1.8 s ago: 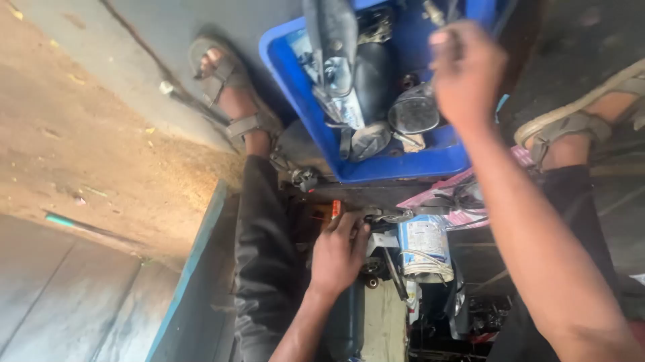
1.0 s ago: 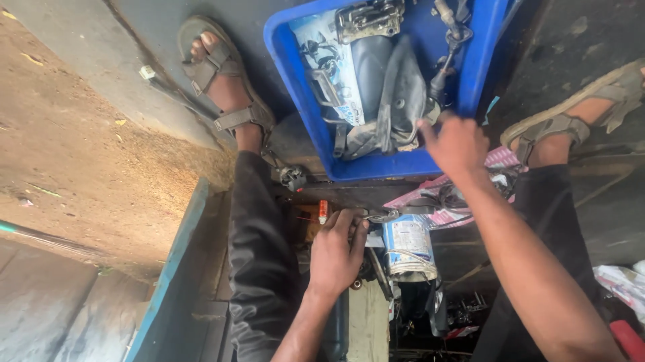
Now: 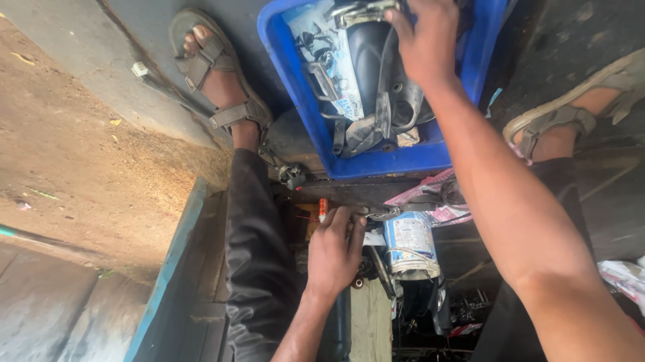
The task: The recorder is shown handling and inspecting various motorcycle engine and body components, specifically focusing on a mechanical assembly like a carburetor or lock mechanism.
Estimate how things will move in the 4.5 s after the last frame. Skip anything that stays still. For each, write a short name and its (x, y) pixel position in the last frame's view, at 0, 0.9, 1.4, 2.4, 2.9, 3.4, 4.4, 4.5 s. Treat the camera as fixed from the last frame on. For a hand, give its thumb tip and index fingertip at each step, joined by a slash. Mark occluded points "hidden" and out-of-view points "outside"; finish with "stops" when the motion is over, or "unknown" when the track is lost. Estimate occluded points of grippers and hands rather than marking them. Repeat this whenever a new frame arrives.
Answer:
metal latch mechanism with spring: (367, 12) (372, 217) (364, 221) (355, 176) (359, 195) (364, 218) (455, 182) (458, 185)
left hand: (361, 220)/(355, 217) (361, 211)/(345, 186) (340, 207)/(340, 199) (333, 160)/(321, 153) unknown
right hand: (388, 10)/outside (403, 227)/(399, 211) (385, 234)/(384, 222) (385, 192)/(381, 180) (374, 217)/(361, 205) (373, 236)/(364, 222) (479, 156)/(442, 150) (478, 159)/(443, 154)

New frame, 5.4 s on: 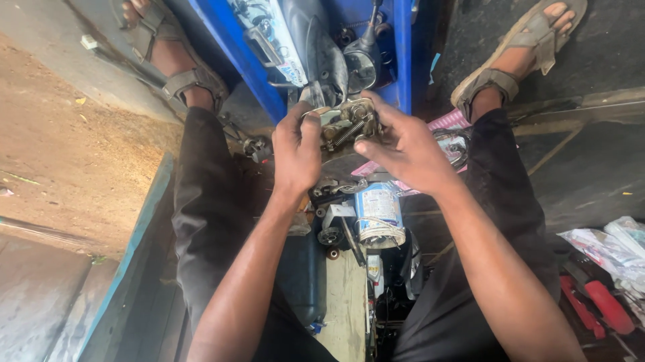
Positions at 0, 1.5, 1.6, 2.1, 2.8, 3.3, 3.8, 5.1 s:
left hand: (312, 113)/(321, 123) (310, 123)/(321, 131) (308, 124)/(321, 126) (333, 147)/(313, 113) (323, 139)/(311, 112) (319, 130)/(310, 101) (312, 115)/(320, 99) (323, 127)/(346, 96)
right hand: (359, 149)/(360, 95) (363, 149)/(368, 105) (362, 143)/(359, 103) (368, 141)/(376, 94) (367, 145)/(376, 96) (376, 146)/(373, 91) (365, 143)/(363, 97) (322, 173)/(350, 87)

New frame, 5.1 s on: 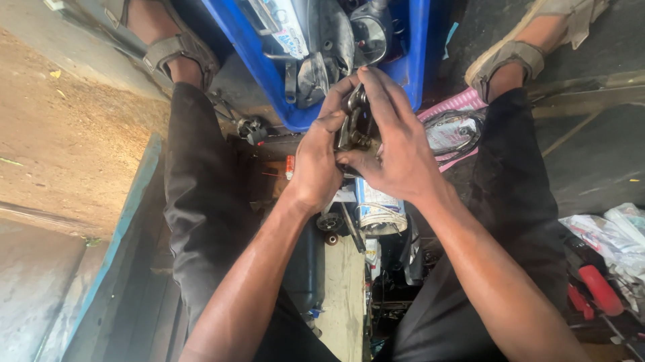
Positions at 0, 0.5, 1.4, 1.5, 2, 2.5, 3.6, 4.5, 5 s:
metal latch mechanism with spring: (358, 123) (370, 122) (387, 125) (389, 125) (398, 119) (392, 118) (396, 118) (384, 122) (394, 116)
left hand: (337, 115)/(362, 78) (347, 155)/(353, 84) (378, 178)/(387, 126) (383, 176)/(389, 127) (387, 161)/(396, 137) (376, 151)/(387, 120) (372, 149)/(391, 117) (363, 143)/(390, 120) (376, 153)/(393, 134)
right hand: (335, 164)/(367, 70) (387, 114)/(403, 59) (403, 91)/(380, 69) (402, 89)/(380, 69) (418, 87)/(392, 69) (416, 90)/(399, 56) (419, 90)/(414, 61) (407, 101)/(399, 63) (413, 92)/(405, 57)

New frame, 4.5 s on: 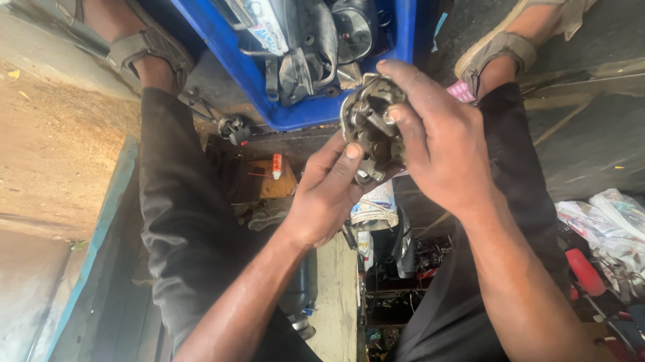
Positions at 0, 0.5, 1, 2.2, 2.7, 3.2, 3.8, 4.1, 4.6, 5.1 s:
metal latch mechanism with spring: (375, 126) (384, 119) (385, 117) (376, 115) (373, 115) (371, 113) (374, 120) (372, 122) (368, 124) (379, 124)
left hand: (354, 147)/(379, 122) (367, 156)/(382, 136) (354, 150)/(380, 117) (346, 124)/(370, 122) (342, 116)/(366, 115) (328, 114)/(364, 113) (321, 109)/(348, 138) (326, 112)/(351, 135) (320, 117)/(355, 131) (343, 146)/(349, 131)
right hand: (398, 105)/(390, 67) (403, 95)/(394, 60) (401, 90)/(396, 63) (397, 101)/(401, 68) (408, 104)/(407, 70) (397, 108)/(402, 63) (383, 124)/(393, 78) (383, 122)/(395, 74) (393, 117)/(392, 77) (402, 121)/(401, 69)

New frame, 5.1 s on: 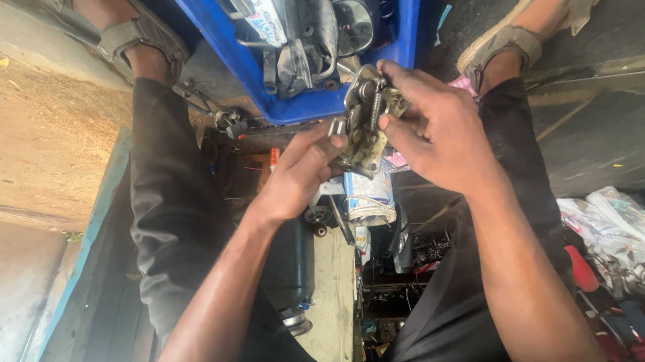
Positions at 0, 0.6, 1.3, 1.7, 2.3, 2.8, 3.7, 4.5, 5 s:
metal latch mechanism with spring: (365, 121) (360, 122) (317, 142) (291, 119) (283, 104) (290, 98) (290, 91) (289, 76) (289, 76)
left hand: (328, 143)/(337, 127) (334, 150)/(357, 131) (294, 105)/(326, 109) (238, 87)/(281, 78) (223, 78)/(278, 59) (226, 68)/(289, 60) (243, 67)/(302, 60) (309, 70)/(321, 61) (304, 62)/(317, 68)
right hand: (387, 118)/(385, 64) (383, 120)/(364, 62) (325, 176)/(319, 83) (315, 163)/(323, 84) (310, 152)/(326, 72) (306, 153)/(323, 64) (309, 148)/(336, 75) (327, 148)/(347, 75) (324, 151)/(343, 78)

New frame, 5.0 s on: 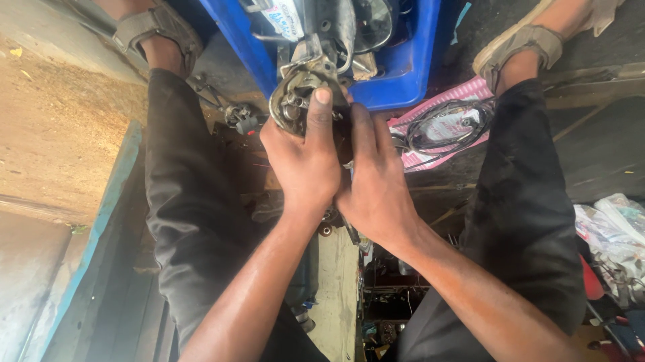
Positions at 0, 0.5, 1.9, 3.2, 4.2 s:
metal latch mechanism with spring: (307, 101) (326, 96) (316, 117) (305, 106) (313, 100)
left hand: (323, 90)/(334, 94) (345, 92)/(342, 89) (322, 100)/(333, 99) (312, 94)/(326, 98) (320, 91)/(327, 99)
right hand: (338, 169)/(358, 101) (333, 160)/(366, 102) (327, 172)/(334, 140) (339, 165)/(331, 145) (341, 161)/(339, 153)

